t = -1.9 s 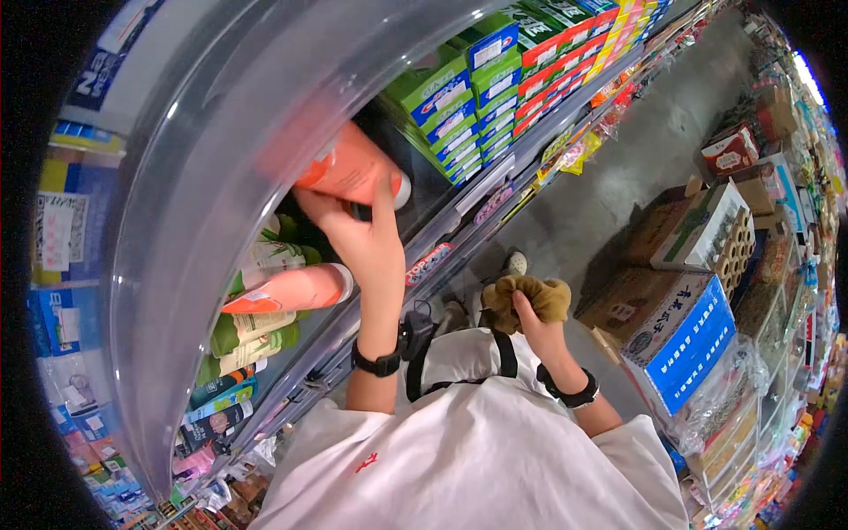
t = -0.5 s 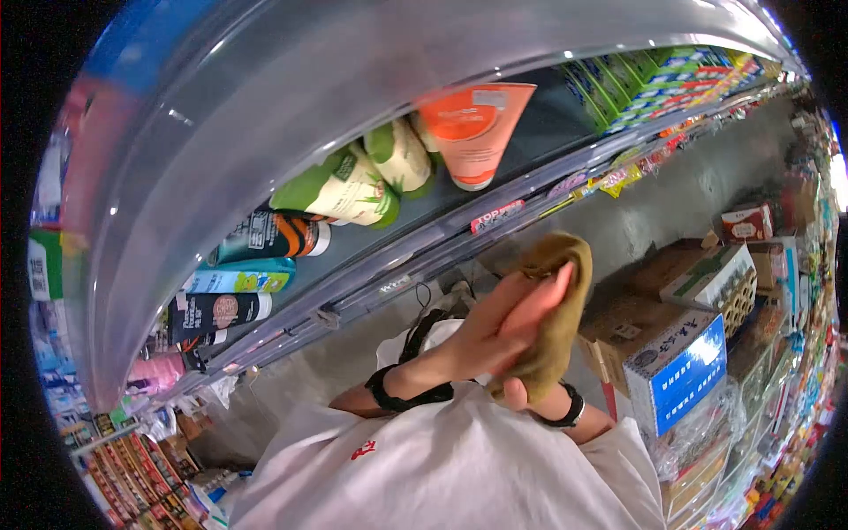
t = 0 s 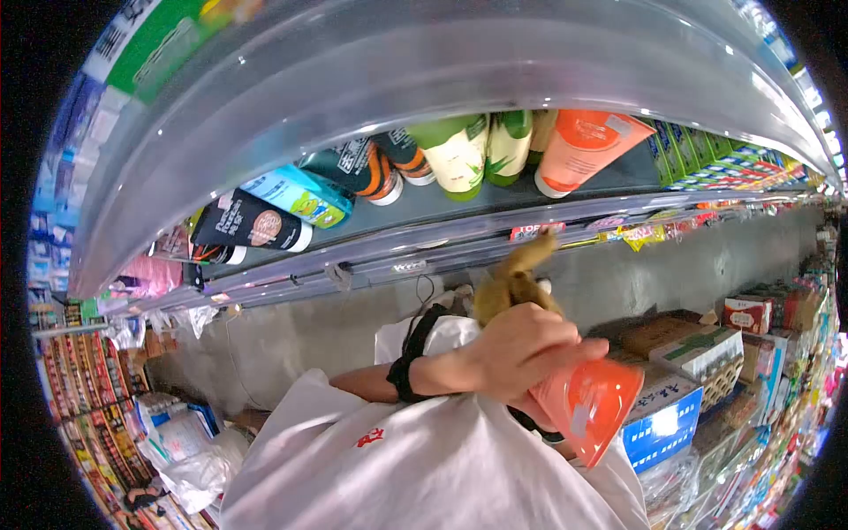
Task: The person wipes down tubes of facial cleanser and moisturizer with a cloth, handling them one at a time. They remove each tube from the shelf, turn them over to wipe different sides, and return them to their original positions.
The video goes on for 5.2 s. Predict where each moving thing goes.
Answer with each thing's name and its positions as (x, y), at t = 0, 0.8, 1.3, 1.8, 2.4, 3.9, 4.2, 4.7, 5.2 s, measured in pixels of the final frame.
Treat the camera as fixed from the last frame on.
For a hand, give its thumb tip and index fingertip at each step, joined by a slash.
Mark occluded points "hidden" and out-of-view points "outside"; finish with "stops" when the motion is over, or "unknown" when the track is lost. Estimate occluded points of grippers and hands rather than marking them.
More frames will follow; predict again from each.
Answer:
orange cleanser tube with white cap: (580, 399) (503, 348) (423, 294) (517, 393) (519, 344) (603, 350) (569, 353) (600, 353) (638, 363)
olive-brown cloth: (514, 285) (436, 295) (537, 302) (461, 375) (529, 278) (665, 303) (613, 317) (671, 317) (633, 323)
left hand: (559, 416)/(600, 342) (499, 386)/(510, 298) (404, 333)/(452, 258) (494, 403)/(545, 358) (535, 360)/(546, 296) (595, 343)/(609, 327) (503, 336)/(589, 324) (599, 350)/(606, 317) (595, 355)/(644, 320)
right hand: (491, 370)/(500, 323) (518, 300)/(494, 302) (557, 315)/(535, 290) (505, 360)/(475, 342) (536, 294)/(512, 286) (681, 302)/(648, 278) (639, 321)/(625, 309) (693, 316)/(663, 293) (630, 373)/(650, 299)

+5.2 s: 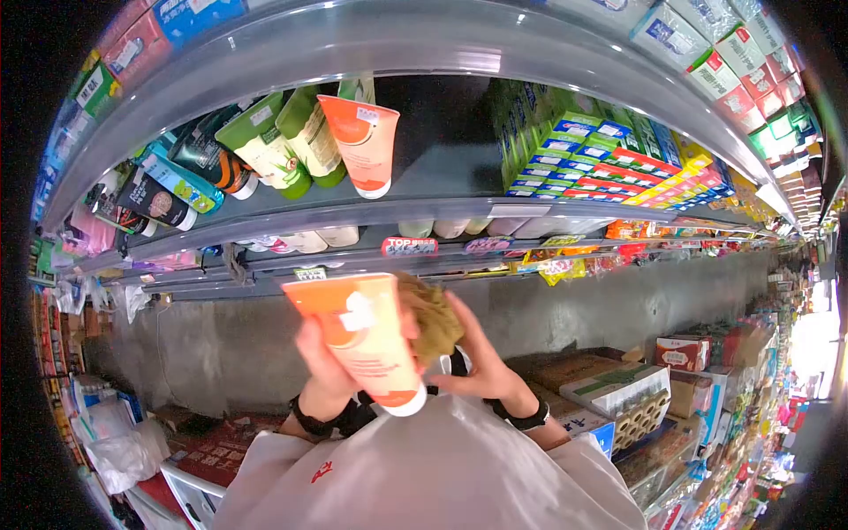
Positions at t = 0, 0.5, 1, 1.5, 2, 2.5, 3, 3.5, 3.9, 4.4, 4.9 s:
orange cleanser tube with white cap: (363, 338) (331, 320) (308, 331) (346, 319) (350, 326) (349, 347) (334, 361) (357, 334) (362, 336) (377, 324) (381, 245)
olive-brown cloth: (431, 321) (475, 231) (428, 156) (448, 146) (441, 157) (457, 146) (458, 146) (442, 162) (460, 161) (446, 162) (451, 159)
left hand: (291, 306)/(382, 297) (304, 297)/(346, 280) (290, 309)/(319, 298) (337, 295)/(361, 294) (349, 302)/(367, 306) (345, 329)/(362, 327) (329, 341)/(348, 340) (361, 314)/(377, 319) (372, 315)/(383, 323) (387, 300)/(397, 308) (381, 230)/(386, 220)
right hand: (433, 377)/(450, 296) (509, 221)/(514, 193) (445, 184)/(442, 154) (430, 176)/(422, 150) (427, 121)/(425, 99) (443, 70)/(449, 58) (425, 70)/(431, 54) (427, 140)/(432, 133) (437, 184)/(440, 170) (414, 181)/(416, 161) (442, 148)/(446, 133)

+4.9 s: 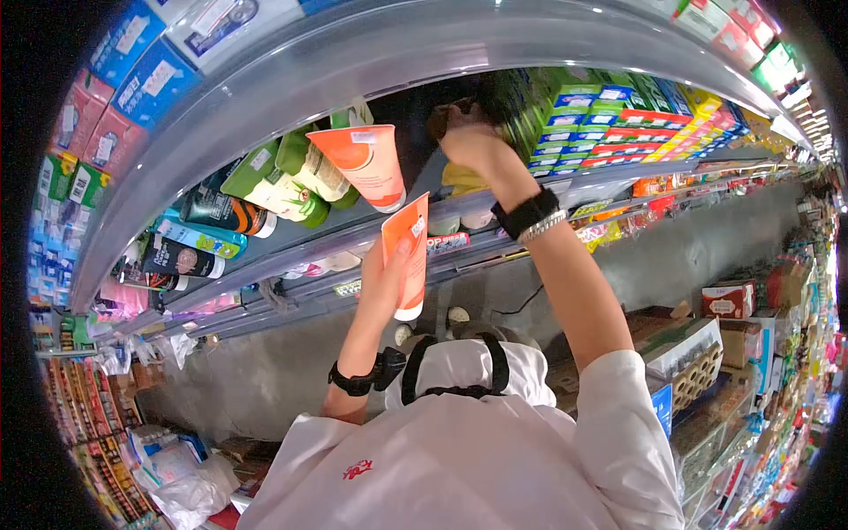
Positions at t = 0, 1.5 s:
orange cleanser tube with white cap: (408, 256) (450, 335)
olive-brown cloth: (461, 152) (431, 83)
left hand: (405, 241)/(409, 229) (453, 321)/(462, 314)
right hand: (449, 144)/(450, 128) (399, 112)/(394, 104)

